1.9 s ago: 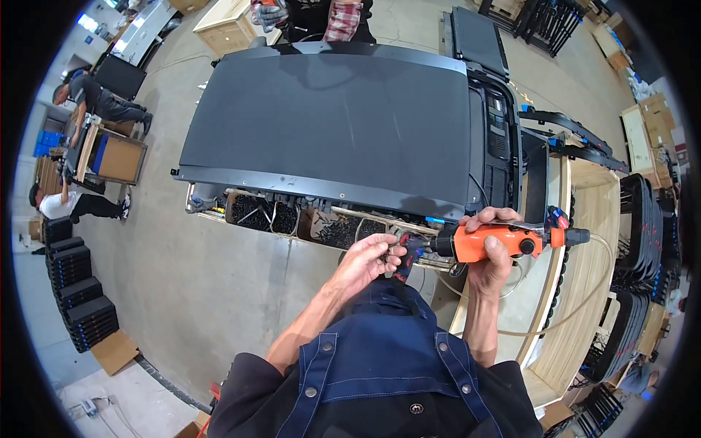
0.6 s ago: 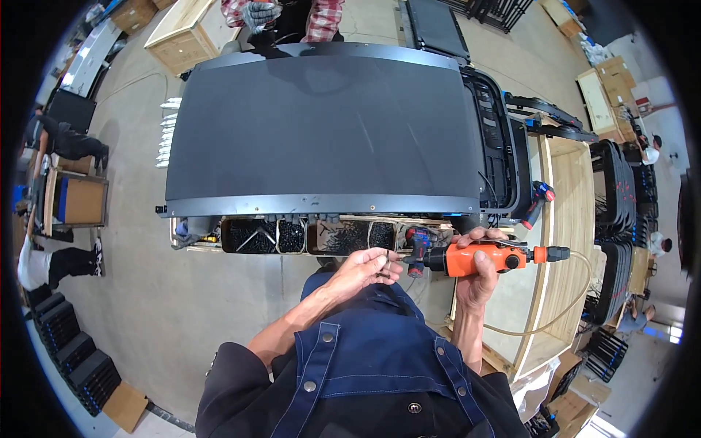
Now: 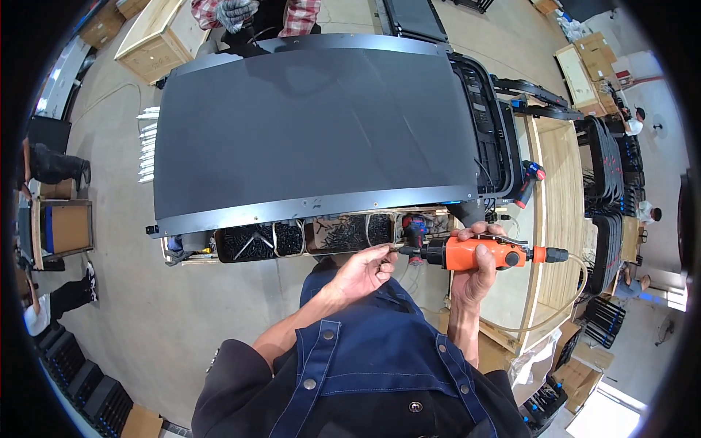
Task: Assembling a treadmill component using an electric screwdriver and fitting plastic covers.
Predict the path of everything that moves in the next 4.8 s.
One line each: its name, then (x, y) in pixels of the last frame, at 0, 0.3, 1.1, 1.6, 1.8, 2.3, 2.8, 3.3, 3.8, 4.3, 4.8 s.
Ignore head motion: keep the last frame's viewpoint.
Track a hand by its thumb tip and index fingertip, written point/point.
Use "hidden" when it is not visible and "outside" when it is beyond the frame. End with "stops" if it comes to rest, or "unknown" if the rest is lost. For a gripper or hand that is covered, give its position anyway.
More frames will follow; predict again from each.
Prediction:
orange pneumatic screwdriver: (485, 254) (481, 251) (409, 204) (399, 196) (405, 195) (437, 213) (434, 201) (328, 209) (241, 214) (222, 219) (207, 205)
small black screw: hidden hidden hidden hidden hidden (360, 250) (353, 243) (293, 218) hidden hidden hidden
left hand: (383, 249)/(392, 246) (381, 243)/(390, 243) (379, 226)/(388, 227) (366, 256)/(373, 254) (355, 263)/(361, 257) (350, 256)/(359, 248) (340, 247)/(350, 238) (279, 216)/(294, 215) (280, 244)/(288, 238) (206, 246)/(218, 235) (133, 202)/(151, 188)
right hand: (482, 248)/(494, 225) (476, 248)/(491, 224) (377, 208)/(380, 185) (371, 209)/(366, 190) (376, 204)/(374, 185) (430, 218)/(430, 179) (429, 194)/(429, 168) (307, 214)/(324, 172) (230, 229)/(216, 213) (222, 236)/(201, 223) (224, 233)/(210, 194)

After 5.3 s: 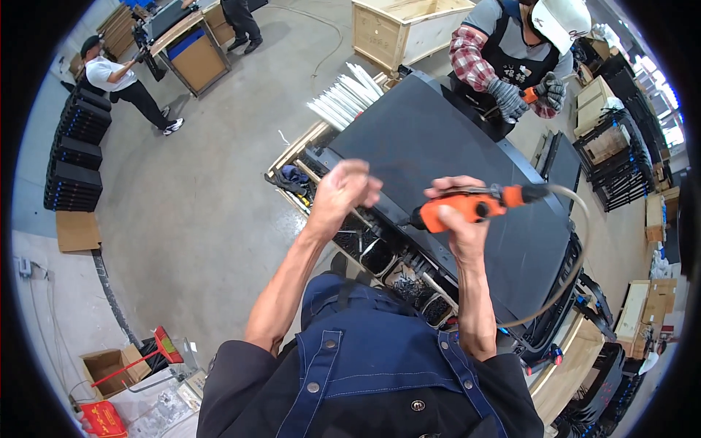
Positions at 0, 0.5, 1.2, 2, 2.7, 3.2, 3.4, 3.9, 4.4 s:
orange pneumatic screwdriver: (466, 209) (452, 203) (331, 125) (309, 102) (461, 385) (500, 374) (481, 355) (478, 346) (478, 346)
left hand: (368, 177)/(371, 170) (362, 217)/(366, 214) (326, 165)/(334, 173) (329, 89)/(322, 98) (456, 283)/(457, 280) (493, 291)/(497, 286) (493, 291)/(495, 288) (492, 285)/(491, 280) (477, 295)/(472, 274)
right hand: (441, 209)/(451, 182) (454, 197)/(464, 180) (315, 139)/(326, 117) (297, 127)/(302, 116) (465, 374)/(465, 380) (497, 368)/(501, 371) (479, 349)/(484, 351) (488, 390)/(490, 385) (453, 424)/(451, 423)

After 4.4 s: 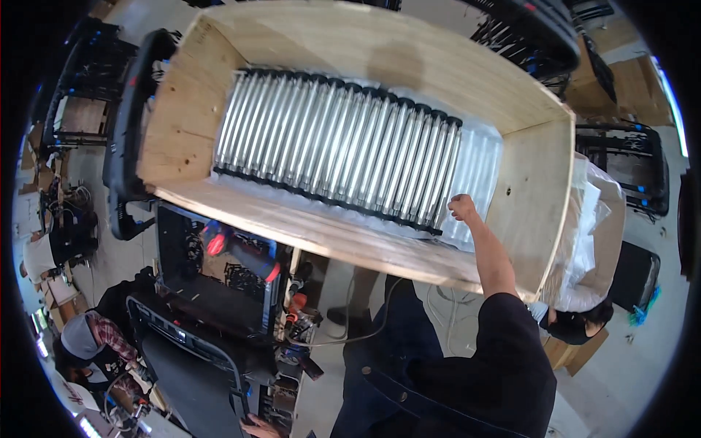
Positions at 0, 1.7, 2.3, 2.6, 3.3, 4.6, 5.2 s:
metal roller with black pulley: (450, 177) (323, 386) (338, 371) (328, 322) (305, 283) (215, 286) (218, 294)
black rubber drive belt loop: hidden (179, 256) (183, 262) (188, 310) (241, 393) (160, 274) (155, 281)
left hand: (249, 413)/(242, 417) (244, 435)/(251, 421) (235, 401)/(247, 386) (232, 381)/(232, 364) (252, 394)/(243, 376) (196, 365)/(183, 370) (196, 366)/(183, 371)
right hand: (448, 204)/(449, 201) (202, 272)/(205, 266) (185, 261)/(187, 258) (181, 296)/(184, 298) (252, 395)/(245, 386) (146, 291)/(161, 275) (147, 295)/(162, 282)

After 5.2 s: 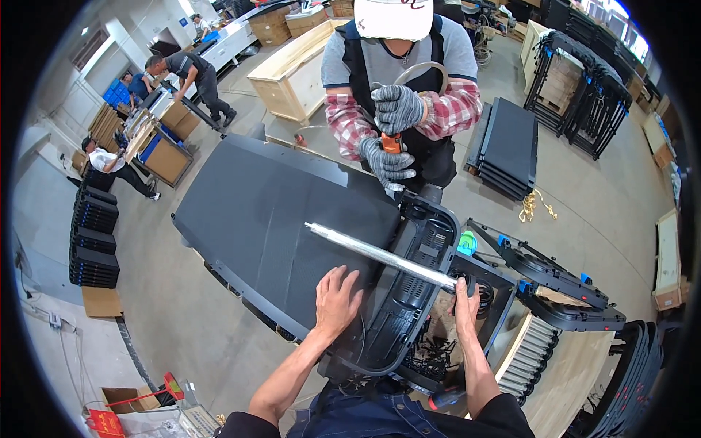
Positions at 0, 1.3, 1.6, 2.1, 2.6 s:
metal roller with black pulley: (389, 258) (368, 182) (316, 339) (319, 348) (341, 356)
black rubber drive belt loop: (469, 289) (382, 175) (373, 178) (386, 185) (427, 206)
left hand: (360, 294)/(357, 272) (323, 273)/(319, 266) (317, 347)/(315, 342) (322, 354)/(318, 353) (340, 366)/(336, 366)
right hand: (463, 278)/(461, 285) (360, 174)/(375, 173) (366, 164)/(373, 175) (392, 179)/(402, 189) (427, 199)/(432, 216)

